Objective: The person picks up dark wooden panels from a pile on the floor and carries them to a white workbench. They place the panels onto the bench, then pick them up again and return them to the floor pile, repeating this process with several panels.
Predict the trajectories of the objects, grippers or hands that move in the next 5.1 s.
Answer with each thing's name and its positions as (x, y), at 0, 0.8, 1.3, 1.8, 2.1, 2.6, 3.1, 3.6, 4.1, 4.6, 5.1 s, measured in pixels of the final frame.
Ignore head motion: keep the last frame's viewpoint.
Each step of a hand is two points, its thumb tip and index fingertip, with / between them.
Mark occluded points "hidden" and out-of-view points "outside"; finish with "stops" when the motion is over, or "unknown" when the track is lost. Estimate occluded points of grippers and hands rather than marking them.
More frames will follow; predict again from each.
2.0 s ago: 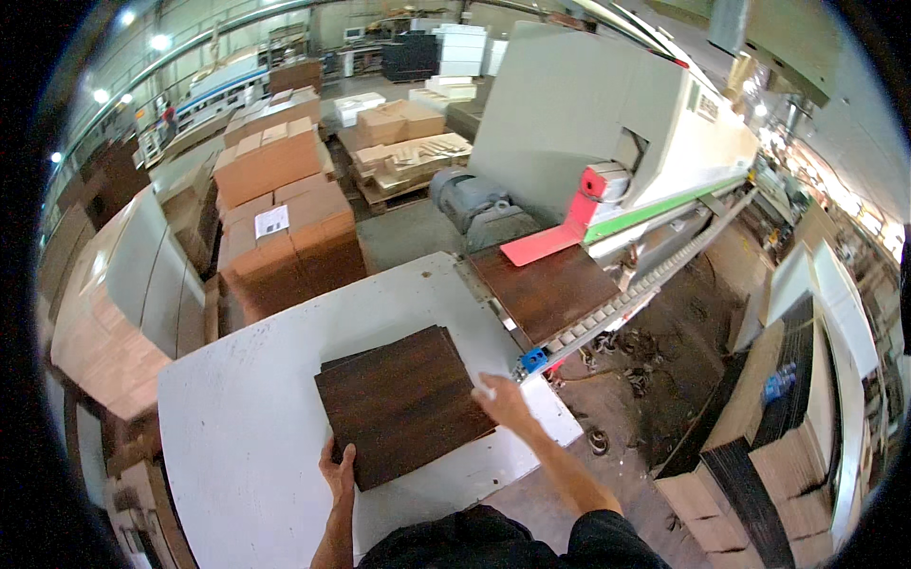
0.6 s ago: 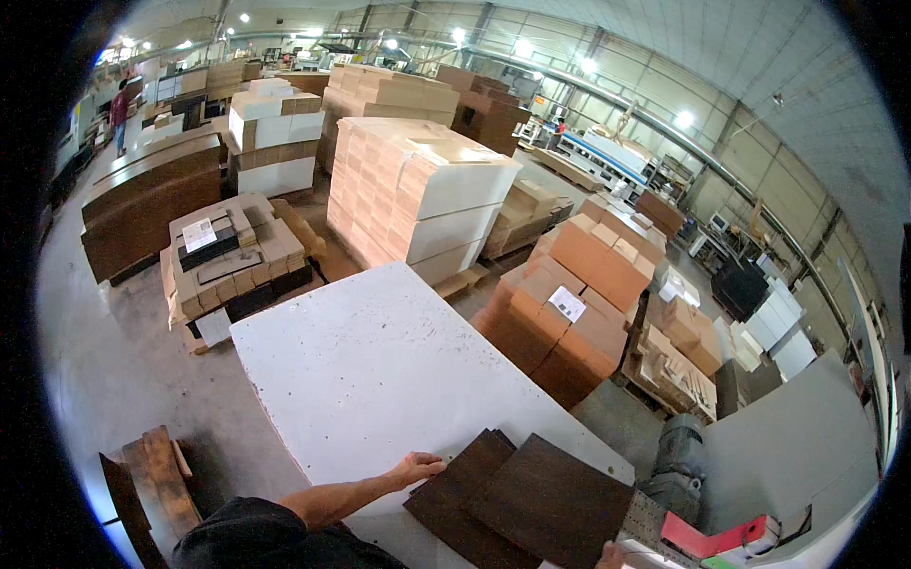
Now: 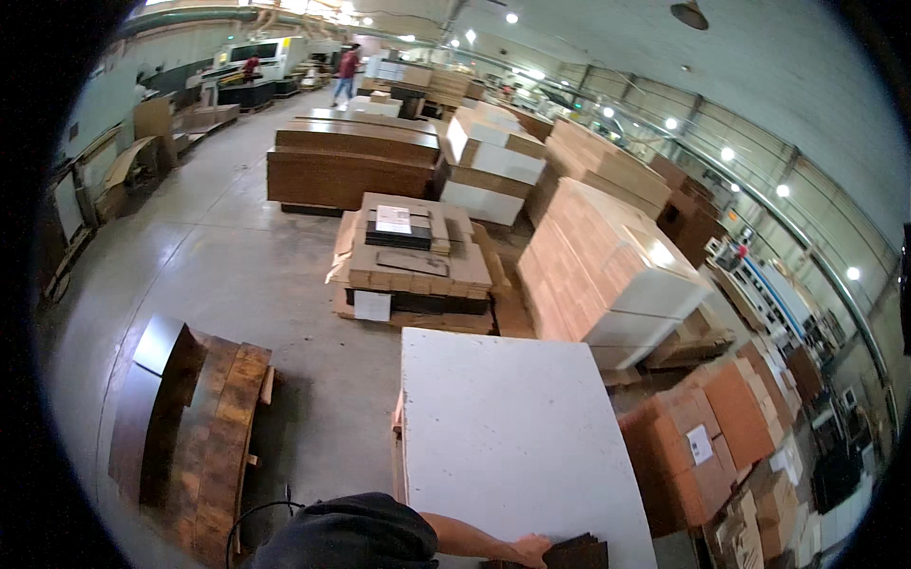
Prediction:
stack of dark wooden panels: (572, 555) outside outside outside outside outside (541, 561) outside (545, 567) (583, 520) (582, 527)
left hand: (550, 568)/(566, 547) (487, 563)/(496, 540) outside/(557, 555) (505, 533)/(537, 513) (452, 522)/(511, 504) (504, 532)/(540, 503) (548, 520)/(567, 487) (411, 527)/(481, 514) (495, 519)/(518, 496) (548, 499)/(565, 455) (548, 497)/(562, 462)
right hand: outside outside outside outside outside outside outside outside outside outside/(640, 566) outside/(635, 568)

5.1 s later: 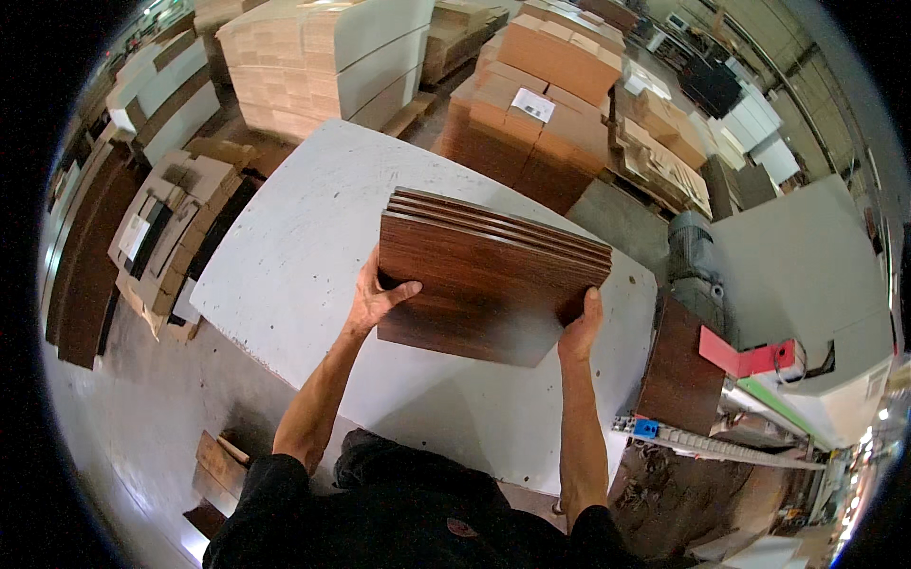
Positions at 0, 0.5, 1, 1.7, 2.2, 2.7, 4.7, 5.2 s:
stack of dark wooden panels: (487, 282) (491, 281) (491, 320) (513, 319) (408, 471) (306, 552) outside outside
left hand: (421, 288)/(402, 241) (424, 281)/(401, 239) (417, 338)/(393, 278) (449, 362)/(415, 322) (393, 501)/(358, 481) outside/(310, 558) outside outside
right hand: (593, 288)/(586, 276) (598, 290)/(584, 273) (588, 368)/(579, 337) (593, 342)/(588, 327) (509, 430)/(483, 392) (303, 534)/(306, 497) outside/(326, 562) (317, 568)/(321, 553)

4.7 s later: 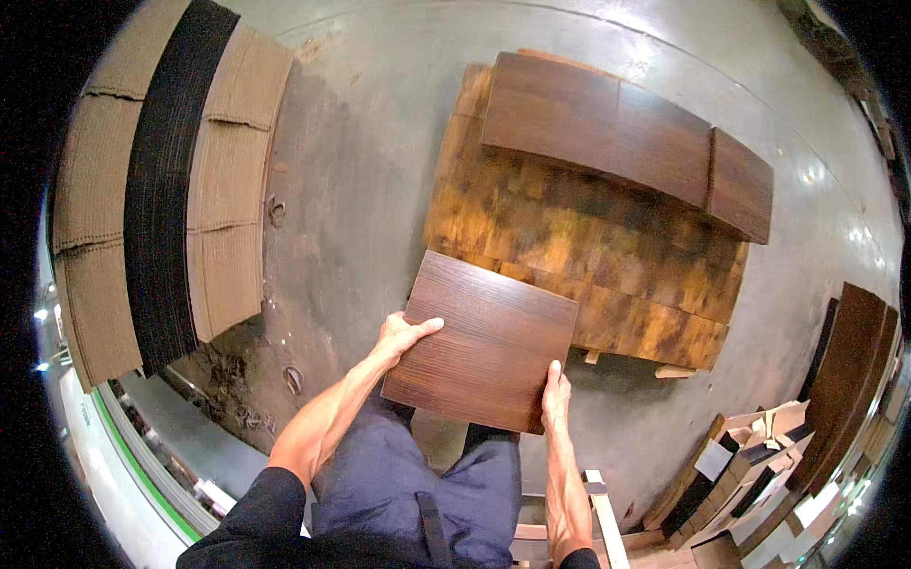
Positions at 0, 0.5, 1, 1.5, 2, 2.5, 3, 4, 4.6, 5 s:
stack of dark wooden panels: (484, 341) (494, 329) (524, 229) (535, 222) (535, 222) (535, 222) (535, 222) hidden hidden hidden
left hand: (438, 325)/(424, 322) (452, 315)/(438, 311) (492, 211)/(476, 209) (499, 202)/(472, 188) (475, 259)/(472, 265) (467, 286)/(455, 282) (458, 398)/(455, 380) (473, 450)/(471, 447) outside/(489, 559) outside
right hand: (557, 365)/(547, 374) (561, 344)/(556, 356) (586, 233)/(582, 248) (595, 229)/(610, 230) (526, 276)/(518, 276) (504, 300)/(503, 304) (549, 445)/(546, 439) outside outside outside

